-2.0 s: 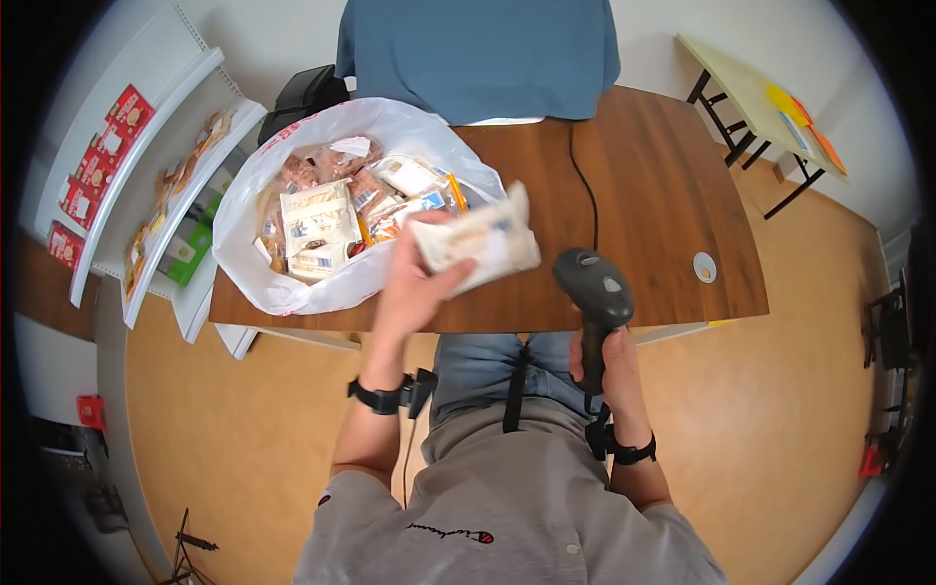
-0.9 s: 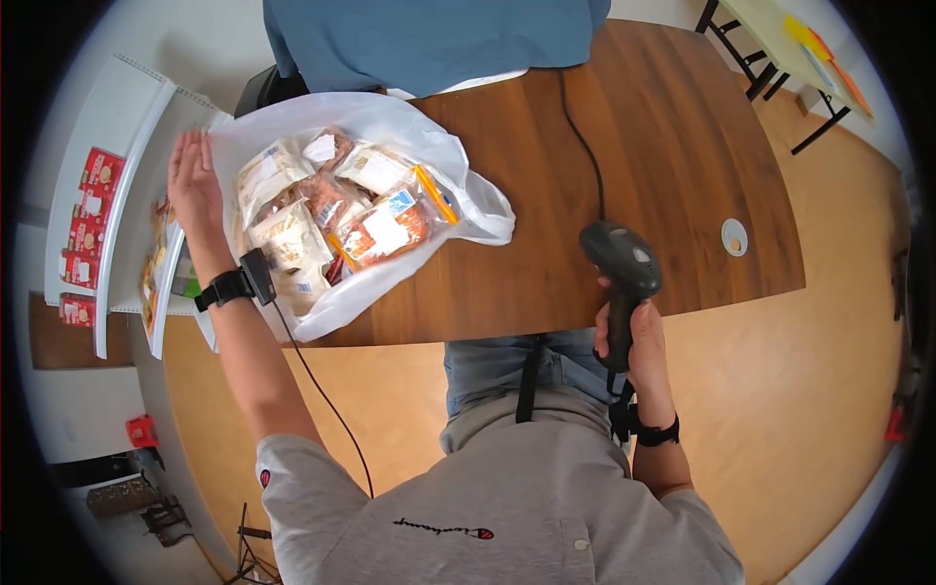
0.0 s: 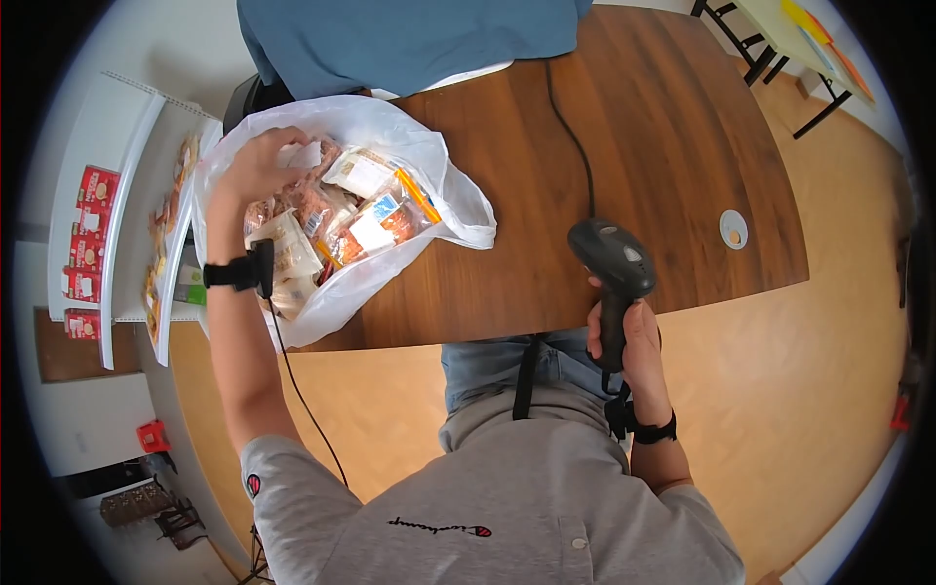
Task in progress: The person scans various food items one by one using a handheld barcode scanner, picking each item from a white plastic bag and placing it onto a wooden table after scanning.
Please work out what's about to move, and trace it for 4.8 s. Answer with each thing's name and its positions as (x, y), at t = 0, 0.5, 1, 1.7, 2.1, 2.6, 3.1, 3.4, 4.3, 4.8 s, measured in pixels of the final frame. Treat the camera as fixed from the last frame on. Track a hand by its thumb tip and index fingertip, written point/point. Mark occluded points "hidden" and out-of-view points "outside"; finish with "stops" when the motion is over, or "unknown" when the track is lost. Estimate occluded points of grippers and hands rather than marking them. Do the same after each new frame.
black handheld barcode scanner: (613, 271) (614, 271) (615, 269) (653, 270) (650, 267) (652, 257) (669, 261) (662, 261) (628, 264) (581, 258)
orange snack packet with white label: (377, 224) (397, 236) (496, 201) (570, 214) (567, 201) (573, 171) (668, 61) stops
cream-colored pastry packet: (285, 246) (285, 246) (285, 246) (285, 246) (285, 246) (285, 246) (285, 246) (283, 250) (551, 175) (548, 178)
left hand: (304, 174)/(307, 137) (384, 250)/(369, 224) (471, 203)/(465, 154) (557, 260)/(534, 195) (544, 239)/(533, 203) (559, 207)/(553, 169) (524, 149)/(508, 117) (270, 271)/(238, 265) (549, 204)/(512, 134) (541, 210)/(515, 162)

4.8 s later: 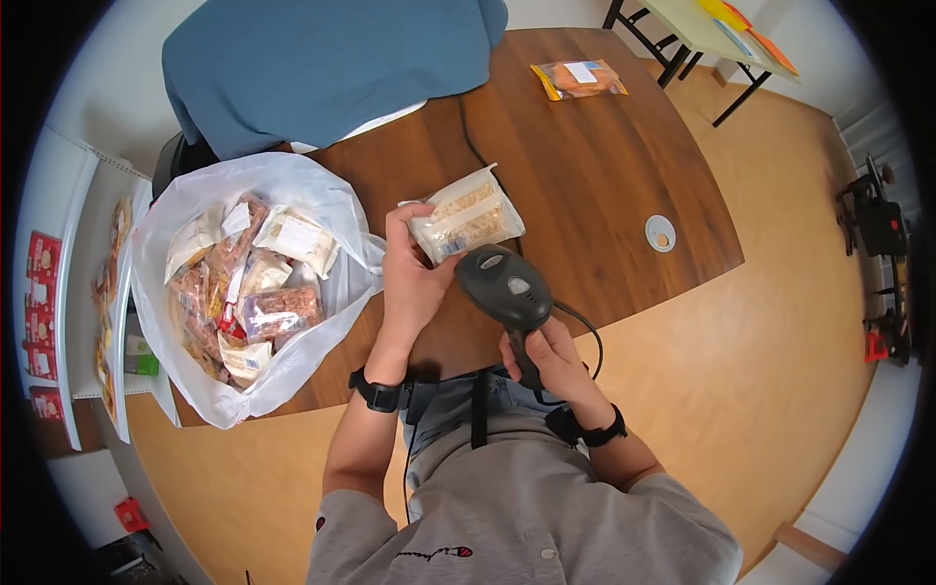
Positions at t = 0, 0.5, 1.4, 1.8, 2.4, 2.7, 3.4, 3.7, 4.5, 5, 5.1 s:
black handheld barcode scanner: (506, 292) (572, 272) (561, 276) (526, 290) (504, 331) (578, 294) (568, 290) (546, 282) (552, 281) (572, 286) (551, 288)
cream-colored pastry packet: (467, 216) (550, 141) (558, 133) stops
clear packet of reddish-brown cake: (281, 310) (281, 310) (293, 304) (408, 300) (424, 277) (344, 323) (501, 86) (491, 66) stops
cream-colored pastry packet: (244, 357) (244, 357) (244, 357) (244, 357) (244, 357) (244, 357) (244, 357) (235, 354) (210, 347) (442, 215) (444, 221)
left hand: (462, 250)/(431, 207) (549, 163)/(513, 114) (275, 313)/(255, 298) (393, 313)/(370, 270) (421, 304)/(395, 266) (342, 361)/(300, 301) (500, 126)/(466, 81) (244, 330)/(226, 317) (202, 360)/(182, 339) (439, 233)/(423, 208) (437, 239)/(421, 213)
right hand: (533, 333)/(502, 326) (610, 297)/(540, 281) (601, 305)/(532, 287) (557, 323)/(511, 308) (533, 379)/(504, 364) (620, 330)/(551, 313) (607, 318)/(545, 301) (588, 309)/(526, 296) (591, 309)/(529, 294) (599, 324)/(548, 300) (578, 325)/(538, 307)

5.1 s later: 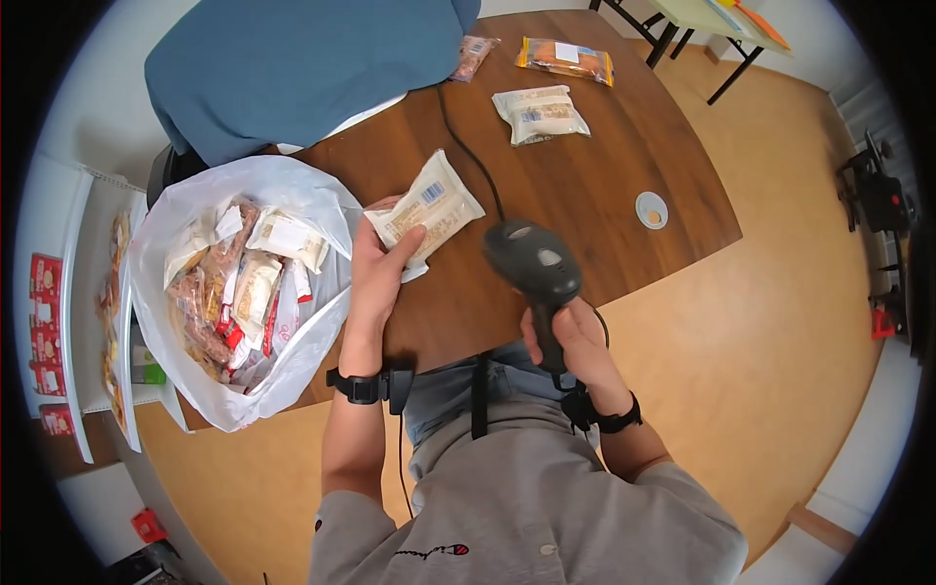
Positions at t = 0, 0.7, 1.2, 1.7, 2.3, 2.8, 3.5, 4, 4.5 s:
black handheld barcode scanner: (535, 269) (534, 242) (530, 239) (538, 245) (539, 243) (536, 245) (530, 248) (537, 258) (588, 315)
cream-colored pastry packet: (427, 209) (476, 92) (494, 68) stops
cream-colored pastry packet with white label: (288, 237) (288, 237) (288, 237) (284, 207) (289, 226) (296, 225) (307, 223) (279, 259) (451, 195)
left hand: (420, 228)/(404, 202) (461, 102)/(456, 88) (293, 260)/(262, 247) (331, 219)/(311, 198) (295, 296)/(283, 283) (326, 220)/(337, 188) (276, 257)/(295, 193) (271, 300)/(246, 249) (449, 234)/(408, 191)
right hand: (564, 306)/(524, 289) (578, 260)/(509, 255) (573, 255)/(505, 254) (581, 264)/(511, 260) (582, 261)/(514, 257) (577, 262)/(511, 258) (565, 263)/(507, 261) (569, 273)/(515, 271) (618, 344)/(559, 326)

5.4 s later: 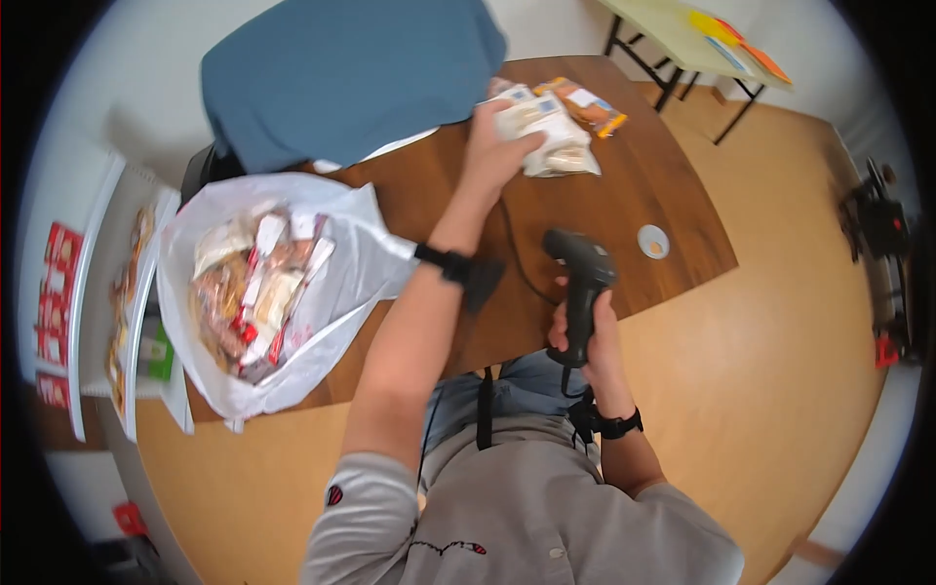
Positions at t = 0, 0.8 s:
left hand: (540, 140)/(507, 109) (291, 246)/(256, 245)

